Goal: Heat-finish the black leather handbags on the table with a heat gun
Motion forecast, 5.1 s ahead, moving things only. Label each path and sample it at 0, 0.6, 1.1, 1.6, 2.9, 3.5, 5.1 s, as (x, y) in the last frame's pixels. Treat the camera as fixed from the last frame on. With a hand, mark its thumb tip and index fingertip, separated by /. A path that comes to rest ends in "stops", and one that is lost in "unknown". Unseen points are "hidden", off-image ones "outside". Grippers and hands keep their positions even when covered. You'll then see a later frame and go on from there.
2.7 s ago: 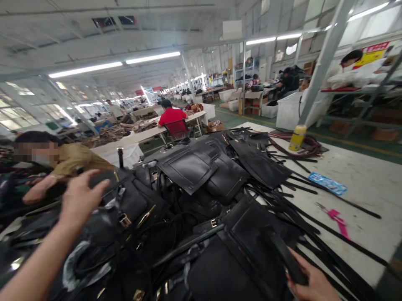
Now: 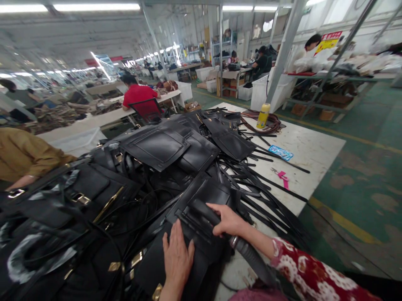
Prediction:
black heat gun nozzle with grey hose: (214, 218) (236, 226) (256, 202) (248, 187) (234, 197) (223, 192) (257, 201)
black leather handbag with gold zipper: (192, 230) (197, 227) (202, 219) (200, 217) (216, 221) (209, 214) (176, 207)
left hand: (189, 239)/(182, 222) (187, 239)/(187, 221) (241, 222)/(240, 205) (240, 220)/(240, 204) (197, 225)/(199, 212) (206, 188)/(209, 189) (186, 229)/(194, 213)
right hand: (217, 236)/(205, 210) (246, 247)/(230, 220) (258, 214)/(247, 201) (253, 198)/(245, 192) (241, 211)/(226, 193) (230, 208)/(218, 186) (266, 218)/(254, 191)

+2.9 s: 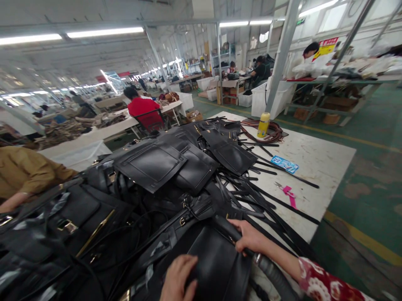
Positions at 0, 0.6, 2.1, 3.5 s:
black heat gun nozzle with grey hose: (231, 231) (218, 225) (257, 239) (198, 214)
black leather handbag with gold zipper: (210, 263) (202, 252) (159, 252) (159, 279)
left hand: (188, 269)/(191, 249) (199, 218)/(203, 217) (170, 282)/(181, 258) (203, 288)/(207, 273)
right hand: (238, 252)/(222, 225) (226, 248)/(212, 216) (268, 266)/(253, 225) (199, 225)/(190, 215)

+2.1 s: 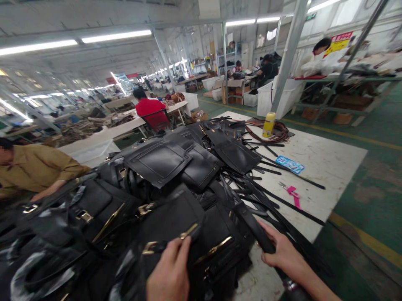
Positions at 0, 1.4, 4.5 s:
black heat gun nozzle with grey hose: (258, 232) (202, 208) outside
black leather handbag with gold zipper: (166, 238) (165, 265) (162, 284)
left hand: (176, 265)/(186, 246) (206, 276)/(209, 262) (206, 297)/(202, 276)
right hand: (267, 257)/(254, 220) (202, 218)/(195, 208) outside

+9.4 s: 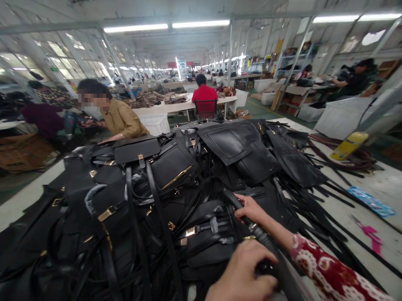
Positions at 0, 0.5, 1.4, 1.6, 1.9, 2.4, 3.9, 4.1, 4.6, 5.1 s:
black heat gun nozzle with grey hose: (237, 205) (260, 216) (322, 289) (288, 265) (257, 236) (246, 243) (311, 278) (293, 275) (271, 272) (276, 258)
black leather handbag with gold zipper: hidden (236, 233) (245, 244) (247, 246) (251, 251) (251, 255) (231, 243) (230, 242) (228, 251) (218, 249)
right hand: (238, 215)/(230, 196) (262, 233)/(253, 205) outside/(304, 267) outside/(277, 253) (268, 261)/(244, 228) (260, 275)/(234, 233) outside/(295, 262) outside/(278, 264) outside/(270, 272) (293, 296)/(264, 244)

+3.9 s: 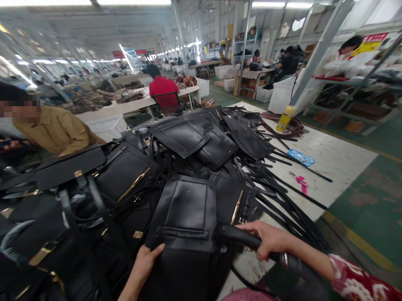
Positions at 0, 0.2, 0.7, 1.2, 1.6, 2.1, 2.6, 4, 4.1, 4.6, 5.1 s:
black heat gun nozzle with grey hose: (244, 238) (231, 243) (213, 248) (215, 234) (229, 259) (220, 231) (236, 255) (219, 245) (219, 241) (191, 239) (197, 200)
black leather handbag with gold zipper: (185, 236) (182, 236) (183, 243) (172, 246) (170, 246) (171, 248) (170, 247) (168, 249) (168, 248) (165, 252) (162, 246)
left hand: (164, 244)/(163, 239) (168, 243)/(166, 238) (163, 253)/(162, 248) (161, 256)/(155, 257) (158, 257)/(151, 269) (147, 264)/(118, 264) (195, 255)/(197, 246) (194, 258)/(196, 260) (192, 262)/(195, 262) (184, 268)/(187, 265) (186, 250)/(185, 233)
right hand: (261, 261)/(234, 231) (247, 265)/(221, 238) (239, 280)/(213, 248) (226, 261)/(207, 226) (249, 290)/(221, 250) (229, 255)/(213, 220) (256, 287)/(229, 246) (236, 273)/(213, 238) (235, 270)/(211, 235) (201, 259)/(189, 227) (198, 210)/(191, 194)

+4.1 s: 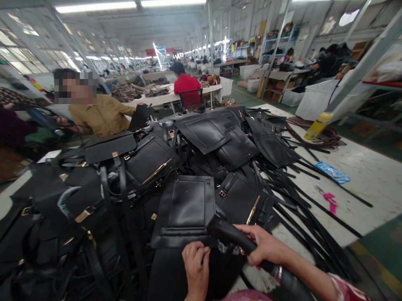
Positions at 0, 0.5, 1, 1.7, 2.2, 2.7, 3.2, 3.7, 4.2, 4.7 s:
black heat gun nozzle with grey hose: (237, 237) (209, 229) (215, 194) (212, 193) (206, 184) (229, 190) (236, 187) (251, 194) (243, 189) (266, 207)
black leather handbag with gold zipper: (185, 232) (182, 235) (180, 229) (197, 224) (208, 223) (204, 220) (218, 213) (227, 215) (230, 216) (191, 204)
left hand: (207, 251)/(209, 252) (199, 254)/(201, 252) (201, 239)/(202, 223) (176, 199)/(174, 193) (190, 204)/(186, 195) (199, 187)/(199, 182) (219, 188)/(220, 178) (218, 181)/(218, 178) (223, 198)/(221, 185) (166, 205)/(169, 196)
right hand: (253, 268)/(229, 230) (218, 250)/(207, 217) (217, 204)/(210, 188) (212, 206)/(205, 185) (204, 192)/(201, 178) (230, 203)/(226, 184) (238, 204)/(231, 177) (255, 214)/(245, 180) (248, 212)/(243, 179) (267, 224)/(266, 200)

